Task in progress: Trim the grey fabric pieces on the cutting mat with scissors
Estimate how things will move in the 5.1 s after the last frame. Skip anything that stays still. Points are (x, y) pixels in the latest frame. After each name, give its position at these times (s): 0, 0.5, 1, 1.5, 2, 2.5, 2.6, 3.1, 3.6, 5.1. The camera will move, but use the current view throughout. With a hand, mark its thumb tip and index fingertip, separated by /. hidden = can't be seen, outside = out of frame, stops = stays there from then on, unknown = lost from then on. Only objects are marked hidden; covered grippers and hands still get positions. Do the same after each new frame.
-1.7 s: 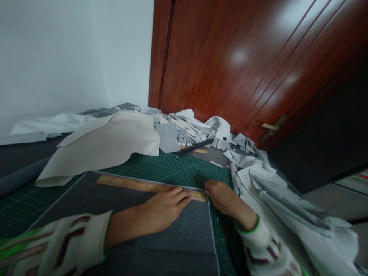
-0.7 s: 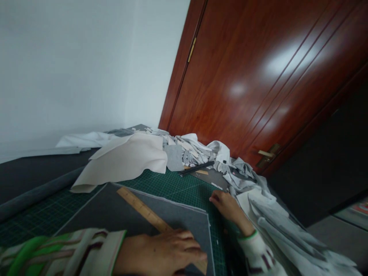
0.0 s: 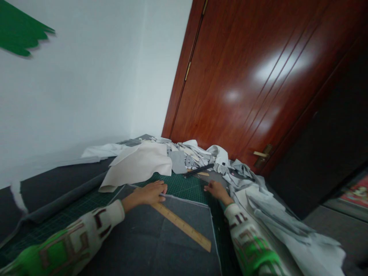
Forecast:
wooden ruler: (175, 220) (175, 220) (180, 229) (200, 177) (193, 177) (201, 179) stops
layered grey fabric piece: (155, 242) (156, 252) (148, 253) (160, 236) (159, 233) (150, 237) (155, 231) (168, 217) (175, 227) (165, 248)
left hand: (162, 200)/(163, 198) (169, 194)/(168, 197) (163, 195)/(157, 196) (156, 196)/(156, 197) (151, 198)/(151, 197) (145, 175)/(145, 179) (152, 159)/(152, 162) (196, 117)/(196, 119) (209, 140)/(211, 142) (206, 251)/(209, 214)
right hand: (206, 187)/(208, 190) (205, 210)/(205, 210) (197, 257)/(207, 254) (218, 187)/(224, 192) (205, 186)/(205, 188) (206, 228)/(204, 229) (208, 246)/(202, 241) unknown

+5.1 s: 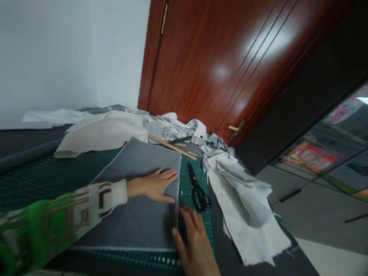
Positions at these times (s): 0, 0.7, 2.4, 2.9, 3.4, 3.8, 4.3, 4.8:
layered grey fabric piece: (135, 203) (135, 191) hidden hidden (139, 193) (139, 197) (133, 203) (133, 203)
left hand: (172, 201)/(177, 175) (165, 227)/(174, 188) unknown
right hand: (176, 231)/(176, 214) (178, 245)/(178, 221) (134, 262)/(137, 227) unknown

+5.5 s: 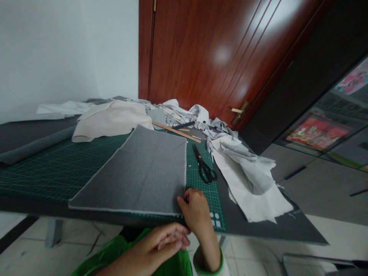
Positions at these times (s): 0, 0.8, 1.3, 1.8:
layered grey fabric piece: (144, 172) (147, 175) (149, 179) (150, 182)
left hand: (186, 241)/(192, 237) (183, 206)/(187, 207) (190, 207)/(190, 212) (188, 209)/(189, 212)
right hand: (181, 196)/(181, 200) (193, 199)/(196, 201) (211, 189)/(210, 192) (207, 175)/(210, 173)

